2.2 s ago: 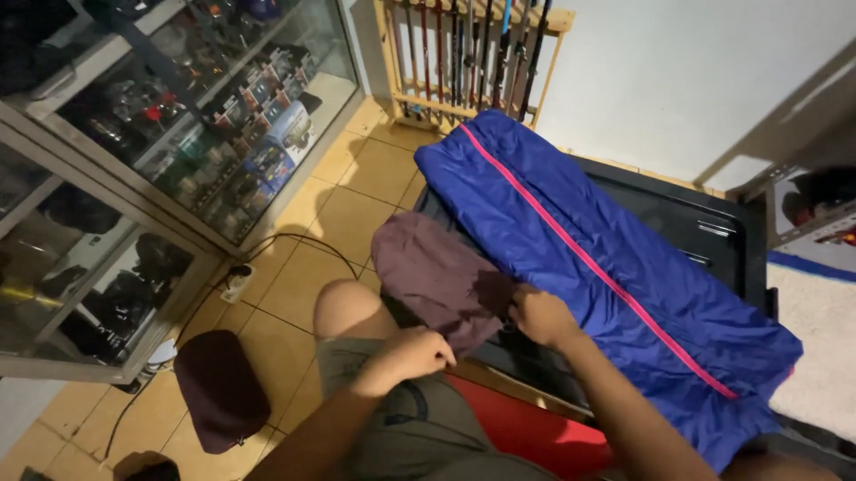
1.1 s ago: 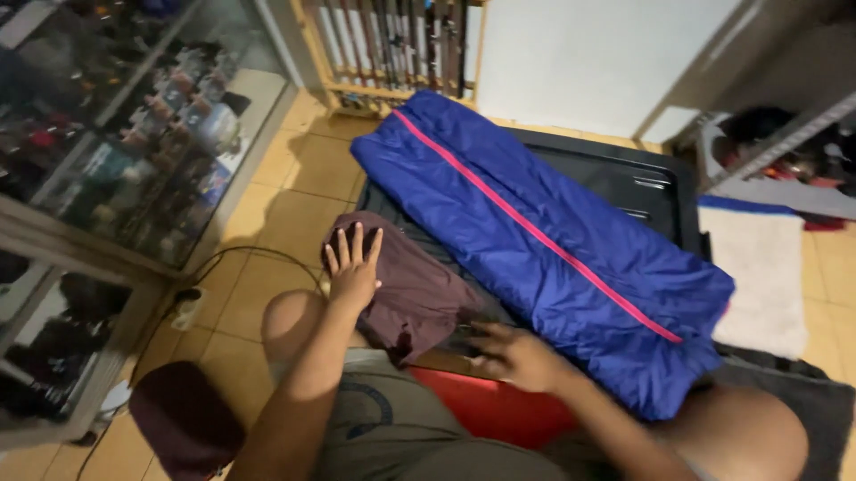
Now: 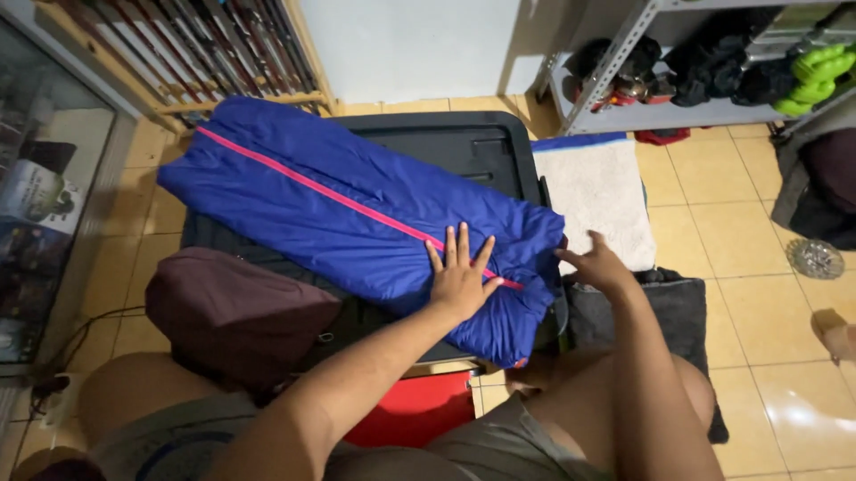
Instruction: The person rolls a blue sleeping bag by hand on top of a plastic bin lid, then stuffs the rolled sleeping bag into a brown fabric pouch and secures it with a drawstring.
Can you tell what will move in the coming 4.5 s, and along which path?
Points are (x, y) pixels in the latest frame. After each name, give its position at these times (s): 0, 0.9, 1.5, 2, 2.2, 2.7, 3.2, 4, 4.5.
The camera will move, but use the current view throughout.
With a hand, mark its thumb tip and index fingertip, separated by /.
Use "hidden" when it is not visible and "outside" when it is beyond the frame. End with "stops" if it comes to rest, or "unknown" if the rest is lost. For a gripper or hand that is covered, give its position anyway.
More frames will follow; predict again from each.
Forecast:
blue sleeping bag with pink zipper: (368, 220) (375, 220) (374, 226) (379, 237) (368, 240) (354, 232) (352, 225) (361, 224) (362, 235)
left hand: (502, 279)/(491, 238) (544, 274)/(534, 258) (540, 270)/(532, 255) (500, 277)/(501, 258) (489, 284)/(491, 275) (485, 285)/(481, 262) (488, 251)/(479, 233) (462, 250)/(467, 249) (452, 262)/(449, 243)
right hand: (555, 279)/(572, 239) (558, 251)/(565, 241) (565, 248)/(563, 239) (537, 226)/(540, 196) (507, 235)/(500, 210) (530, 249)/(554, 241) (535, 248)/(540, 228) (490, 265)/(472, 240) (468, 265)/(487, 266)

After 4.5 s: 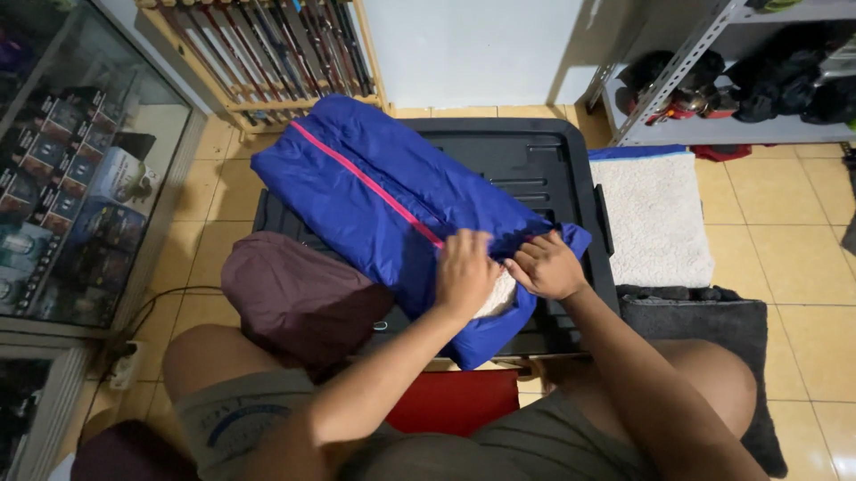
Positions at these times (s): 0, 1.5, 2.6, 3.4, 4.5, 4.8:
blue sleeping bag with pink zipper: (417, 220) (425, 227) (462, 220) (464, 231) (488, 236) (485, 234)
left hand: (491, 261)/(489, 241) (496, 313)/(483, 287) (481, 375)/(480, 297) (450, 326)/(446, 310) (473, 331)/(472, 273) (472, 310)/(469, 270)
right hand: (506, 265)/(525, 267) (503, 261)/(512, 246) (491, 275)/(511, 286) (490, 314)/(498, 263) (484, 350)/(482, 269) (481, 324)/(480, 261)

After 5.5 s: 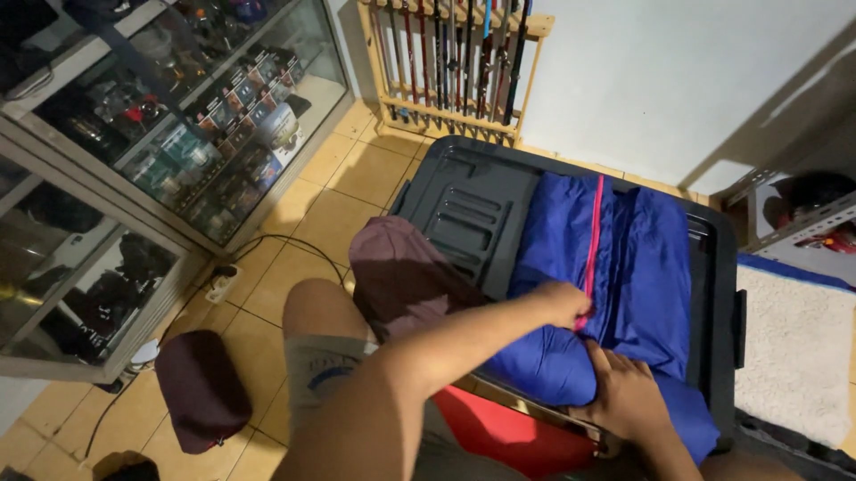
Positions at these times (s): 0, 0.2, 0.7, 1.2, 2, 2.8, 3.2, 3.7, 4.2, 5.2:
blue sleeping bag with pink zipper: (602, 307) (604, 304) (601, 305) (614, 311) (616, 301) (605, 303) (602, 309) (598, 312) (591, 318) (584, 325)
left hand: (580, 323)/(576, 317) (584, 326)/(582, 318) (582, 322)/(556, 326) (598, 325)/(576, 318) (582, 311)/(571, 311) (542, 287)/(527, 292) (543, 294)/(522, 292) (537, 304)/(543, 280) (541, 317)/(578, 295) (561, 326)/(583, 286)
right hand: (561, 410)/(588, 339) (559, 405)/(580, 333) (572, 388)/(570, 350) (579, 389)/(584, 351) (568, 347)/(598, 333) (588, 298)/(589, 320) (601, 321)/(606, 326) (550, 402)/(570, 315) (544, 385)/(554, 316) (529, 395)/(553, 323)

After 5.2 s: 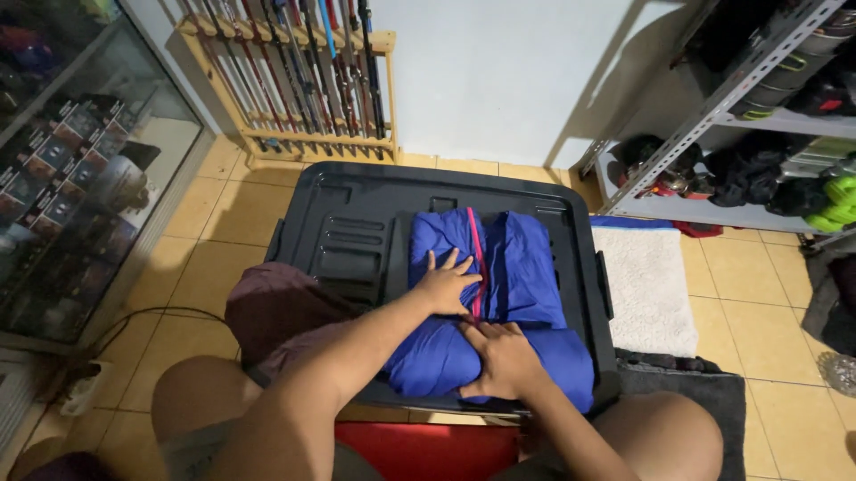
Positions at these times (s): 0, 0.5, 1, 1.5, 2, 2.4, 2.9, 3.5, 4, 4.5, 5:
blue sleeping bag with pink zipper: (488, 314) (488, 318) (491, 325) (491, 325) (493, 338) (500, 364) (507, 366) (507, 337) (505, 342) (508, 344) (508, 350)
left hand: (471, 320)/(481, 277) (470, 305)/(480, 294) (479, 302)/(479, 305) (467, 291)/(495, 242) (551, 257)/(534, 243) (507, 264)/(500, 263) (503, 277)/(503, 271) (502, 271)/(502, 266) (498, 283)/(499, 285) (446, 341)/(406, 338) (454, 365)/(435, 358)
right hand: (454, 399)/(460, 322) (456, 381)/(459, 328) (454, 363)/(458, 331) (451, 349)/(460, 313) (444, 427)/(465, 329) (480, 413)/(481, 369) (473, 374)/(480, 328) (470, 369)/(481, 312) (470, 364)/(479, 323) (465, 378)/(472, 308) (465, 379)/(471, 311)

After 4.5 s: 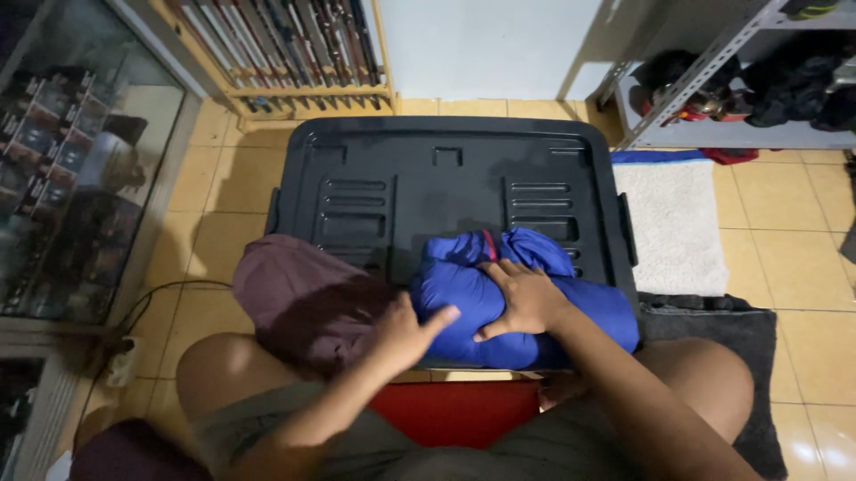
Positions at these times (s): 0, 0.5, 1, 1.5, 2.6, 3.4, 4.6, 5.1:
blue sleeping bag with pink zipper: (519, 305) (518, 311) (521, 308) (519, 311) (522, 283) (518, 321) (529, 309) (523, 310)
left hand: (452, 307)/(412, 303) (462, 330)/(443, 322) (451, 257)/(440, 248) (497, 238)/(488, 242) (498, 278)/(510, 273) (502, 370)/(500, 359) (496, 309)/(511, 284) (529, 336)/(534, 329)
right hand: (474, 344)/(479, 268) (475, 343)/(478, 270) (475, 349)/(479, 275) (471, 336)/(476, 273) (482, 328)/(493, 294) (534, 180)/(515, 202) (525, 364)/(534, 264) (517, 355)/(538, 261)

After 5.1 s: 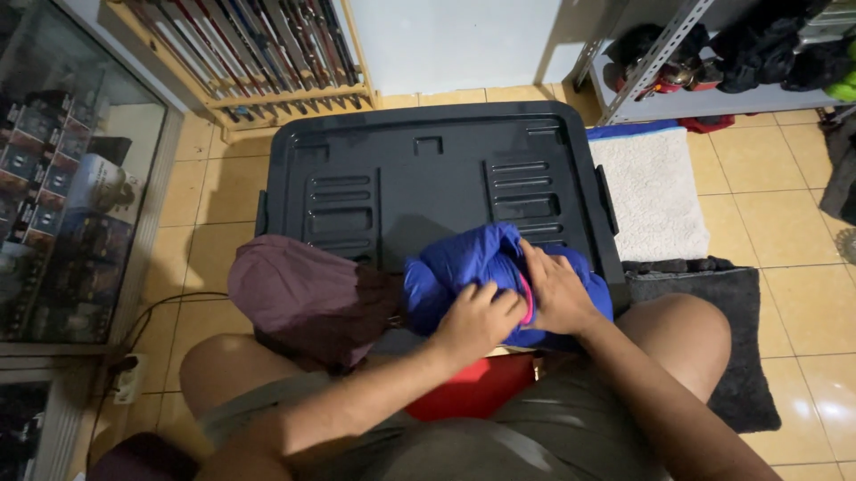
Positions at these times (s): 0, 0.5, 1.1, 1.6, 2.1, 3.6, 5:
blue sleeping bag with pink zipper: (508, 287) (507, 287) (509, 287) (504, 293) (497, 288) (496, 286) (545, 245)
left hand: (515, 312)/(519, 304) (488, 319)/(503, 300) (516, 211)/(511, 211) (465, 360)/(497, 281) (479, 306)/(505, 305) (468, 319)/(479, 309) (383, 268)/(384, 250)
right hand: (507, 332)/(519, 240) (499, 338)/(486, 273) (511, 331)/(491, 287) (506, 326)/(499, 286) (508, 323)/(491, 272) (482, 329)/(466, 250) (531, 277)/(561, 215)

